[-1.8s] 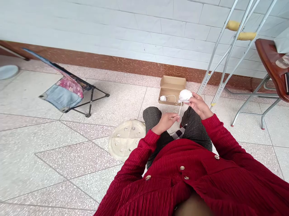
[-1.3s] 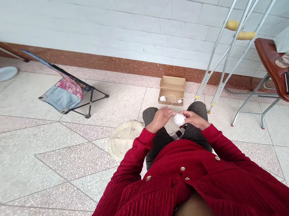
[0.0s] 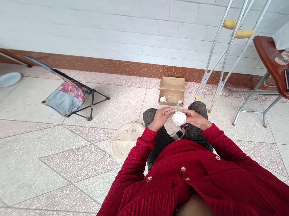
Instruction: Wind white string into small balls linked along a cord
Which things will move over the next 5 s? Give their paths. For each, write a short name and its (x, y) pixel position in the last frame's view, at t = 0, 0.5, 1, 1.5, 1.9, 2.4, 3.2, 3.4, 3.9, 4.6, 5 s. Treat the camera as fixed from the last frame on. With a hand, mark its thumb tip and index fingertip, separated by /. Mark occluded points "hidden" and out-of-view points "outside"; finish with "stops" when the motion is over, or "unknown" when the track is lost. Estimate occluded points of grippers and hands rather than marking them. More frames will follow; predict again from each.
large white ball of string: (179, 118) (185, 100) (182, 120) (185, 101) (179, 115) (178, 103) (179, 113) (179, 106) (181, 104) (179, 114) (183, 99)
left hand: (175, 111)/(175, 114) (180, 118)/(179, 123) (177, 114)/(177, 119) (180, 118)/(179, 123) (176, 111)/(178, 113) (176, 109)/(177, 110) (174, 108)/(175, 109) (174, 109)/(176, 112) (178, 114)/(177, 120) (172, 109)/(173, 112) (180, 119)/(178, 125)
right hand: (183, 123)/(179, 114) (184, 105)/(186, 98) (186, 122)/(180, 116) (184, 106)/(188, 100) (181, 120)/(178, 113) (180, 108)/(180, 99) (182, 118)/(178, 109) (182, 111)/(179, 100) (180, 108)/(182, 101) (183, 118)/(178, 108) (182, 104)/(185, 97)

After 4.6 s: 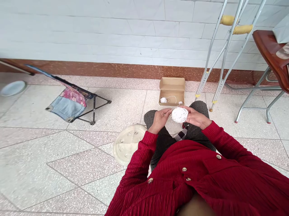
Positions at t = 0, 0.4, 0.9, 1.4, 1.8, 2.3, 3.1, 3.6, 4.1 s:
large white ball of string: (180, 115) (183, 99) (179, 119) (181, 98) (176, 117) (181, 97) (180, 109) (182, 98) (191, 91)
left hand: (173, 110)/(174, 113) (181, 120)/(180, 126) (174, 111)/(175, 113) (180, 118)/(180, 123) (174, 110)/(175, 112) (180, 118)/(179, 123) (174, 111)/(176, 115) (173, 108)/(175, 115) (170, 103)/(172, 106)
right hand: (184, 119)/(178, 109) (182, 104)/(186, 97) (182, 122)/(177, 114) (182, 103)/(182, 94) (180, 121)/(176, 112) (181, 102)/(184, 94) (183, 112)/(179, 103) (185, 102)/(182, 92) (194, 97)/(189, 81)

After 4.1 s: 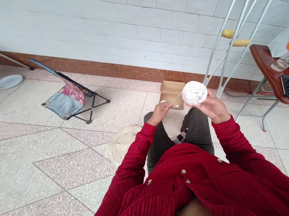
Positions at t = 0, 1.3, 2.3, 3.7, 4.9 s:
large white ball of string: (195, 94) (186, 91) (178, 111) (184, 97) (186, 99)
left hand: (172, 105)/(173, 108) (180, 114)/(179, 121) (173, 107)/(177, 106) (178, 114)/(180, 119) (179, 118)/(180, 121)
right hand: (197, 99)/(192, 84) (184, 99)/(187, 88) (182, 115)/(178, 106) (184, 103)/(186, 94) (185, 106)/(188, 97)

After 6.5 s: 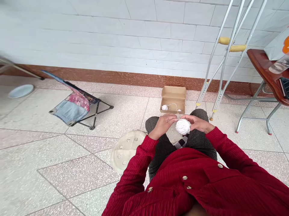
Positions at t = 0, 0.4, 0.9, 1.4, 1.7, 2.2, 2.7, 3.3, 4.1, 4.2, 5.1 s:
large white ball of string: (183, 127) (187, 100) (182, 131) (188, 103) (184, 118) (185, 119) (187, 111) (181, 123) (181, 122) stops
left hand: (177, 119)/(178, 121) (180, 121)/(180, 126) (178, 123)/(179, 125) (180, 122)/(180, 126) (179, 122)/(179, 125) (177, 119)/(178, 123) (181, 125)/(180, 129) (177, 119)/(178, 122) (177, 123)/(178, 126) (177, 122)/(178, 125) (179, 125)/(180, 128)
right hand: (188, 130)/(181, 121) (187, 106)/(189, 97) (186, 135)/(179, 126) (189, 109)/(189, 100) (185, 123)/(184, 115) (189, 125)/(183, 114) (186, 116)/(188, 108) (184, 130)/(181, 118) (182, 126)/(180, 115) unknown

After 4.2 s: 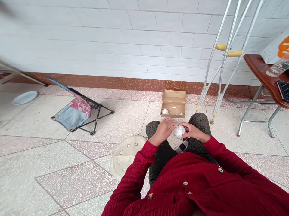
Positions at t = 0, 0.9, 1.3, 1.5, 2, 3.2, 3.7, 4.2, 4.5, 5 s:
large white ball of string: (182, 126) (183, 125) (182, 134) (186, 121) (183, 129) (181, 135) (188, 117) (183, 122) (181, 130) (186, 110)
left hand: (178, 125)/(179, 129) (180, 129)/(181, 132) (179, 127)/(179, 131) (179, 127)/(179, 132) (180, 128)/(180, 131) (180, 129)/(179, 132) (181, 129)/(181, 133) (180, 127)/(181, 128) (177, 121)/(179, 124) (182, 129)/(180, 135)

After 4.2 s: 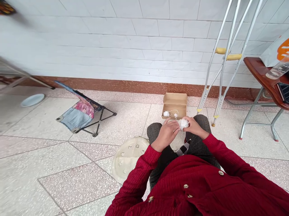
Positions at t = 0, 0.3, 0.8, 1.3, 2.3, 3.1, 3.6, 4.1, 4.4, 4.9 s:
large white ball of string: (183, 124) (181, 132) (186, 112) (180, 132) (182, 132) (187, 114) (183, 139) (186, 126) (188, 114) (182, 135)
left hand: (180, 129)/(181, 130) (178, 123)/(180, 126) (182, 130)/(181, 138) (177, 125)/(176, 130) (178, 129)/(179, 131) (182, 134)/(181, 140) (180, 133)/(179, 135) (177, 128)/(178, 132) (182, 133)/(182, 136) (177, 127)/(177, 132)
right hand: (183, 130)/(181, 120) (184, 138)/(179, 127) (185, 115)/(187, 108) (182, 137)/(180, 129) (182, 136)/(178, 127) (185, 117)/(188, 112) (185, 139)/(180, 135) (189, 127)/(183, 121) (186, 118)/(188, 113) (186, 139)/(179, 130)

